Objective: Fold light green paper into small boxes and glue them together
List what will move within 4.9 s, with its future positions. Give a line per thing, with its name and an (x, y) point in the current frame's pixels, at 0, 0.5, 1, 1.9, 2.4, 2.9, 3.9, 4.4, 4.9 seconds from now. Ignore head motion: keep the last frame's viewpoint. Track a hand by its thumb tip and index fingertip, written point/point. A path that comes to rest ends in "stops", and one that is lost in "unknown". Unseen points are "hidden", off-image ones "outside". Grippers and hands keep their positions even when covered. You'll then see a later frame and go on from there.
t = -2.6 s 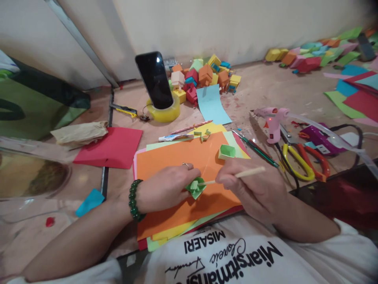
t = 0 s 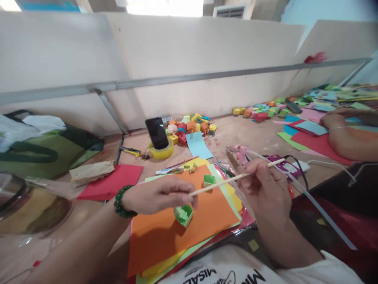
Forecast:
larger light green paper box with tab: (184, 215) (184, 215) (184, 215) (184, 193) (180, 192) (182, 195) (179, 197) (176, 185) (177, 188)
thin wooden stick: (237, 177) (237, 165) (226, 176) stops
right hand: (258, 168)/(245, 177) (247, 180)/(235, 172) (236, 196)/(228, 194) (192, 206)/(188, 180) (193, 196)/(194, 192) (194, 186)/(196, 192) (193, 200)/(191, 192) (210, 194)/(207, 181) (208, 184)/(207, 182)

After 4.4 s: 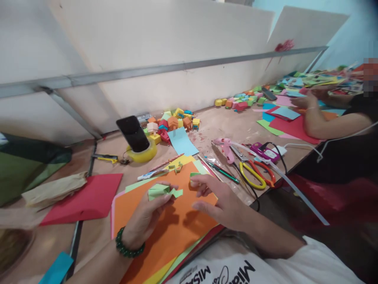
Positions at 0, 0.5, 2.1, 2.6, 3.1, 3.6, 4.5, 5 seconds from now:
larger light green paper box with tab: (159, 192) (159, 195) (143, 188) (139, 189) (140, 190) (139, 190) (144, 191) (138, 192)
pink hot glue gun: (225, 148) (225, 148) (229, 150) (214, 169) (195, 192) (195, 189) (207, 175) (224, 132)
left hand: (172, 195)/(170, 187) (174, 197)/(167, 187) (153, 186)/(152, 180) (150, 185)/(150, 181) (151, 187)/(150, 183) (151, 187)/(150, 183) (156, 191)/(154, 183) (152, 190)/(145, 182)
right hand: (194, 198)/(190, 183) (193, 185)/(193, 183) (223, 167)/(226, 168) unknown

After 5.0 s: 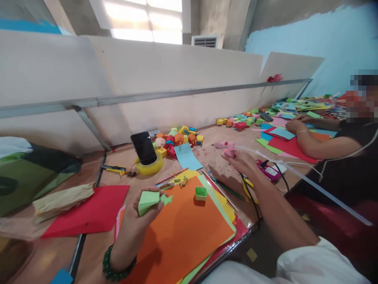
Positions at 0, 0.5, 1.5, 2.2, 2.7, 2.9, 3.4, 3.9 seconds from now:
larger light green paper box with tab: (149, 202) (151, 204) (164, 209) (162, 206) (162, 211) (156, 204) (148, 202) (147, 203)
smaller light green paper box: (201, 193) (201, 193) hidden (199, 200) (190, 217) (190, 217) (190, 235) (195, 228)
pink hot glue gun: (228, 148) (223, 161) stops
left hand: (164, 200)/(156, 193) (166, 202)/(159, 193) (177, 212)/(170, 203) (175, 207)/(167, 200) (174, 210)/(168, 203) (170, 204)/(162, 197) (168, 201)/(154, 194) (166, 201)/(153, 193)
right hand: (222, 154)/(230, 162) (224, 173)/(230, 174) (180, 211)/(182, 199) (197, 210)/(191, 189) (219, 199)/(219, 203) (210, 205)/(204, 202) (187, 230)/(186, 232) (196, 244)/(199, 244)

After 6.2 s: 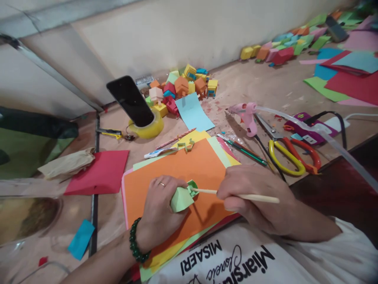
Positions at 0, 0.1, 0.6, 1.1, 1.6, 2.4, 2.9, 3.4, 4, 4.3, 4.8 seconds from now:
larger light green paper box with tab: (181, 200) (181, 199) (181, 199) (184, 200) (184, 201) (185, 200) (182, 198) (178, 238) (138, 185) (157, 189) (162, 187)
smaller light green paper box: (193, 189) (193, 189) (193, 189) (196, 189) (196, 188) (197, 188) (192, 192) (204, 258) (151, 187) (169, 191) (171, 194)
thin wooden stick: hidden (232, 194) (233, 191) (231, 191) (230, 200) (231, 203) (218, 172) (191, 162) stops
left hand: (187, 195)/(187, 191) (187, 196)/(187, 190) (186, 201)/(188, 191) (189, 199)/(190, 192) (191, 196)/(190, 193) (191, 198)/(191, 193) (187, 198)/(189, 192) (193, 257)/(195, 237) (152, 188)/(159, 170) (153, 185)/(169, 174) (154, 180)/(167, 168)

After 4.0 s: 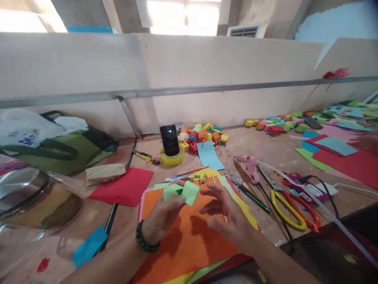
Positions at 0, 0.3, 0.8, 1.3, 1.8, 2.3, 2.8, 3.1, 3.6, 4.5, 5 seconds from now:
larger light green paper box with tab: (173, 193) (184, 202) stops
smaller light green paper box: (190, 192) (200, 199) (199, 204) (200, 202) (200, 202) (199, 200) (199, 197) (198, 197) (196, 197) (195, 196) (192, 196)
left hand: (186, 197)/(187, 188) (186, 195)/(192, 194) (184, 193)/(190, 189) (186, 196)/(192, 191) (189, 195)/(194, 192) (192, 194)/(195, 193) (191, 194)/(194, 194) (191, 192)/(195, 194) (191, 192)/(195, 195) (189, 192)/(192, 195) (188, 190)/(192, 193)
right hand: (211, 213)/(207, 184) (202, 205)/(200, 192) (201, 208)/(197, 192) (201, 207)/(197, 191) (202, 204)/(198, 189) (202, 199)/(199, 189) (198, 206)/(198, 187) (198, 204)/(198, 187) (200, 205)/(196, 187) (199, 205)/(195, 189) (201, 205)/(193, 191)

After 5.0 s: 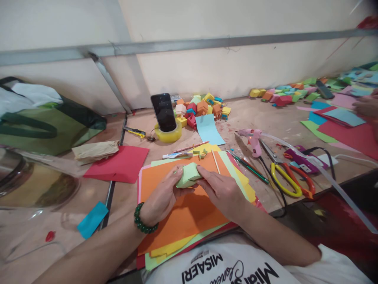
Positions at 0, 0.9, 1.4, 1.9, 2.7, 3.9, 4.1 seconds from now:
larger light green paper box with tab: (184, 179) (181, 178) (179, 177) (186, 179) (184, 176) (177, 168) (180, 171)
smaller light green paper box: (191, 172) (192, 175) (190, 174) (198, 178) (196, 176) (186, 167) (189, 170)
pink hot glue gun: (253, 140) (253, 140) (253, 140) (253, 140) (253, 140) (285, 141) (259, 169)
left hand: (186, 166)/(190, 169) (186, 169)/(188, 167) (185, 166)/(187, 166) (195, 186)/(191, 163) (194, 182)/(189, 168) (188, 172)/(184, 163) (191, 176)/(188, 166)
right hand: (200, 180)/(192, 167) (199, 185)/(193, 167) (197, 195)/(191, 174) (203, 186)/(197, 168) (224, 171)/(223, 165) (260, 153)/(254, 141) (240, 181)/(223, 167)

